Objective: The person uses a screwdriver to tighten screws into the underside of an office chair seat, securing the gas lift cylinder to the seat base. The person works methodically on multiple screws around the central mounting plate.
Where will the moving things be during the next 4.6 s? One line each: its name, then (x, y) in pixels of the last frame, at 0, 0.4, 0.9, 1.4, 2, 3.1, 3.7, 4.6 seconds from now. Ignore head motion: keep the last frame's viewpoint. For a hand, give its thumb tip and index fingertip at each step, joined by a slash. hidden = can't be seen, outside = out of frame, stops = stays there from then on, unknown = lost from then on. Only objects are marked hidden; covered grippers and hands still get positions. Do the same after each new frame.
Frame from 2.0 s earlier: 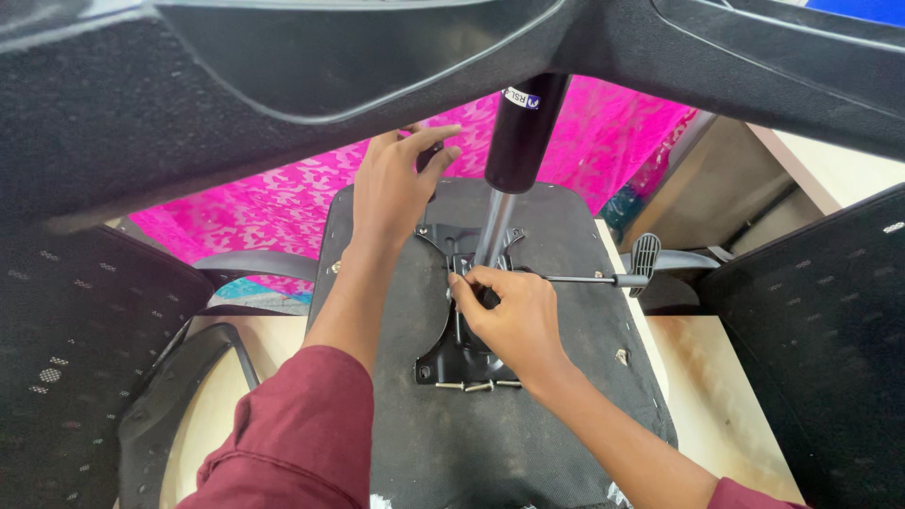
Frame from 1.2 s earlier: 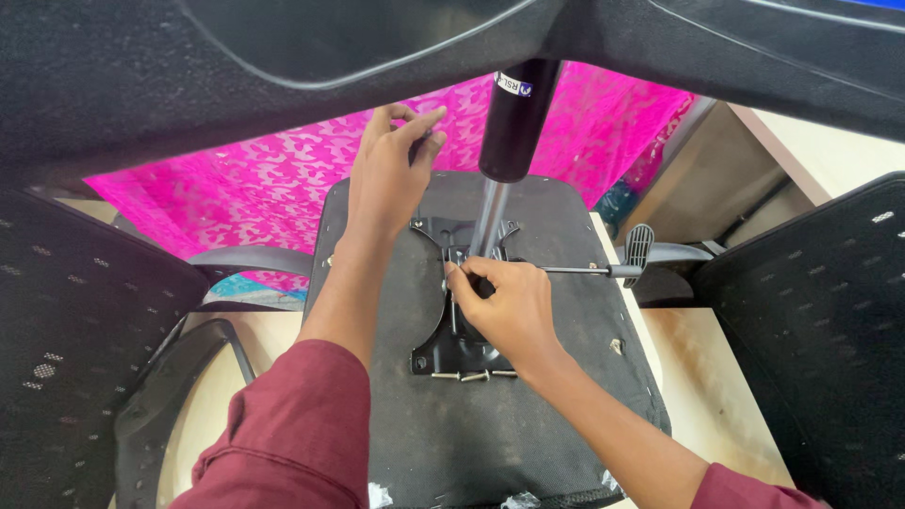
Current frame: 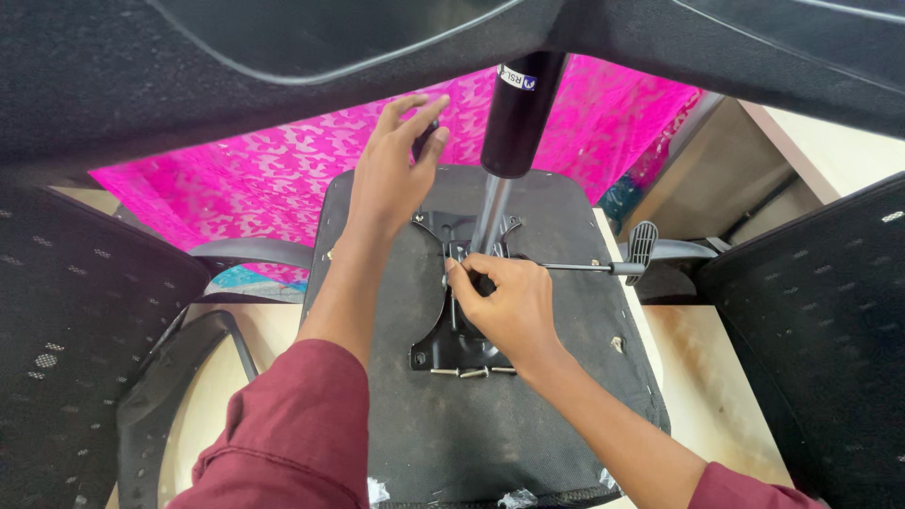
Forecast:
left hand: (445, 130)/(444, 92) (441, 135)/(442, 98) (435, 133)/(444, 98) (445, 156)/(440, 126) (434, 133)/(445, 110) (440, 112)/(443, 79) (442, 127)/(441, 96) (450, 121)/(459, 81)

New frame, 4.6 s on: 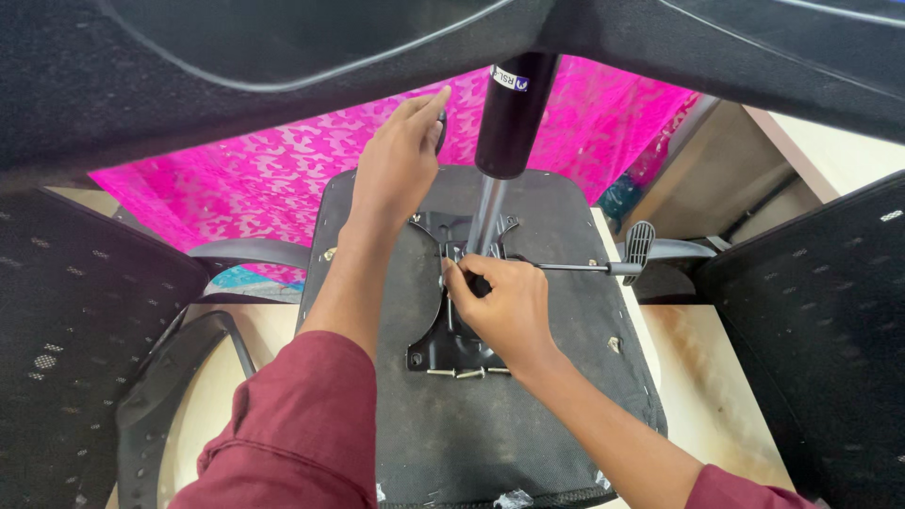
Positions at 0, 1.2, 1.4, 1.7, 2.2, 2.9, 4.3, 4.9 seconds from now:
black-handled screwdriver: (430, 156) (420, 155) (414, 153) (411, 150) (420, 158) (414, 162) stops
left hand: (441, 121)/(450, 81) (430, 115)/(441, 82) (436, 131)/(433, 99) (431, 121)/(419, 103) (447, 127)/(442, 105) (427, 131)/(423, 93) (430, 123)/(425, 103) (423, 105)/(424, 74)

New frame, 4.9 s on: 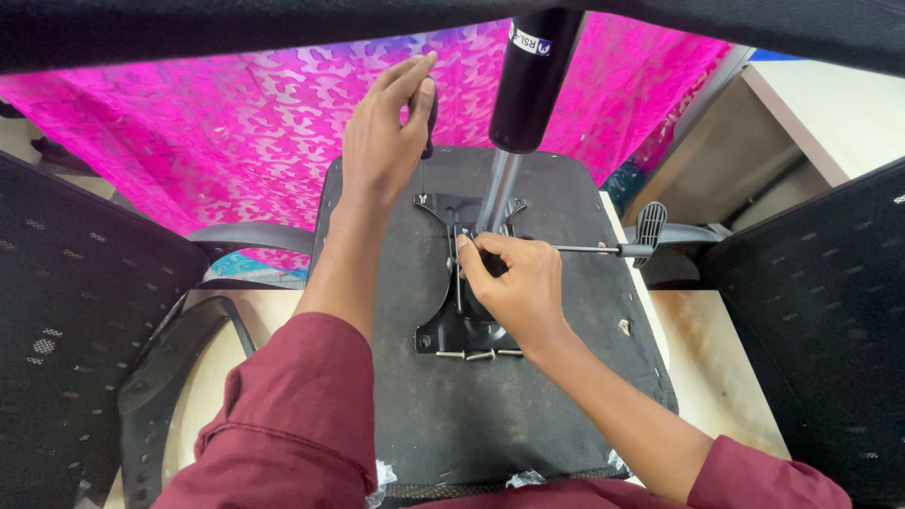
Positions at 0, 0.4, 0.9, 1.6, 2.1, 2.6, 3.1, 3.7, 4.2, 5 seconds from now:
left hand: (435, 74)/(436, 41) (441, 91)/(449, 51) (440, 111)/(445, 86) (445, 108)/(448, 78) (449, 97)/(438, 59) (444, 89)/(452, 49) (443, 104)/(436, 71) (422, 75)/(426, 30) (440, 99)/(441, 75) (445, 99)/(436, 64)

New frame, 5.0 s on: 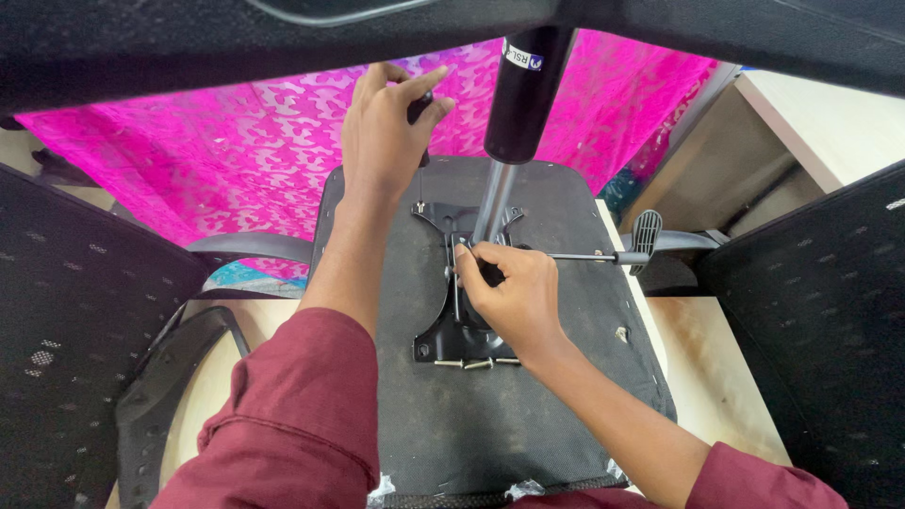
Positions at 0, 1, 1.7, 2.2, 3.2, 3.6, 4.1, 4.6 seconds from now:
left hand: (441, 110)/(432, 76) (442, 95)/(447, 69) (444, 91)/(448, 63) (445, 95)/(432, 66) (444, 104)/(437, 79) (442, 100)/(437, 84) (435, 81)/(427, 53) (449, 85)/(453, 55)

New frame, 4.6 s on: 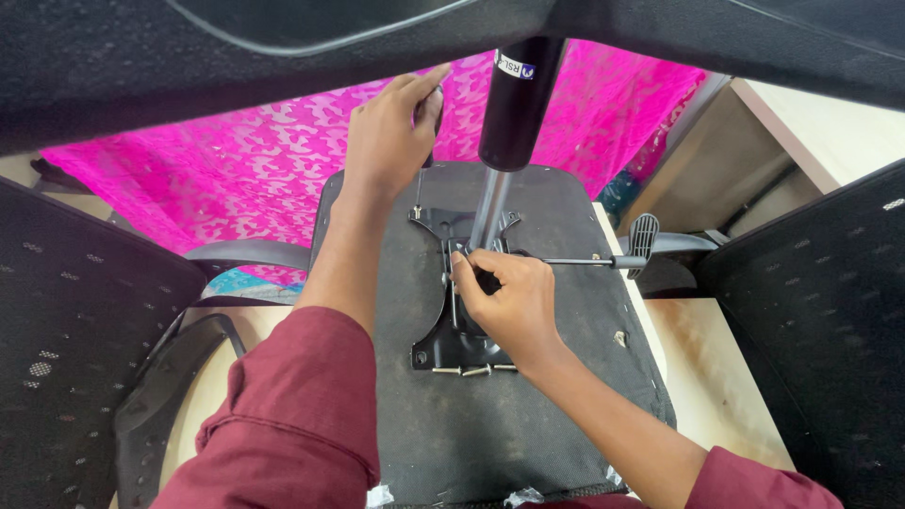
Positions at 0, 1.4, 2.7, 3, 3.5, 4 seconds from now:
left hand: (443, 94)/(447, 63) (440, 84)/(432, 58) (443, 103)/(437, 83) (437, 84)/(441, 61) (435, 102)/(430, 77) (429, 82)/(428, 66)

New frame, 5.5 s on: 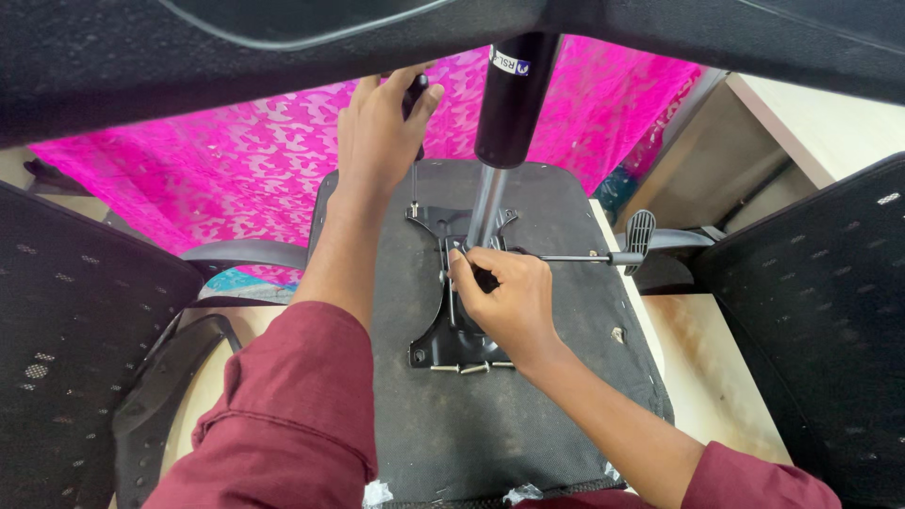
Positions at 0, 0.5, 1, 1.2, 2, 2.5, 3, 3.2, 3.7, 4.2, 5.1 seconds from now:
left hand: (435, 93)/(424, 66) (434, 78)/(436, 53) (433, 89)/(429, 75) (436, 77)/(430, 61) (423, 82)/(423, 50) (433, 96)/(430, 75) (435, 93)/(419, 74) (435, 82)/(433, 64) (436, 93)/(420, 80) (435, 74)/(429, 49) (435, 97)/(422, 61)

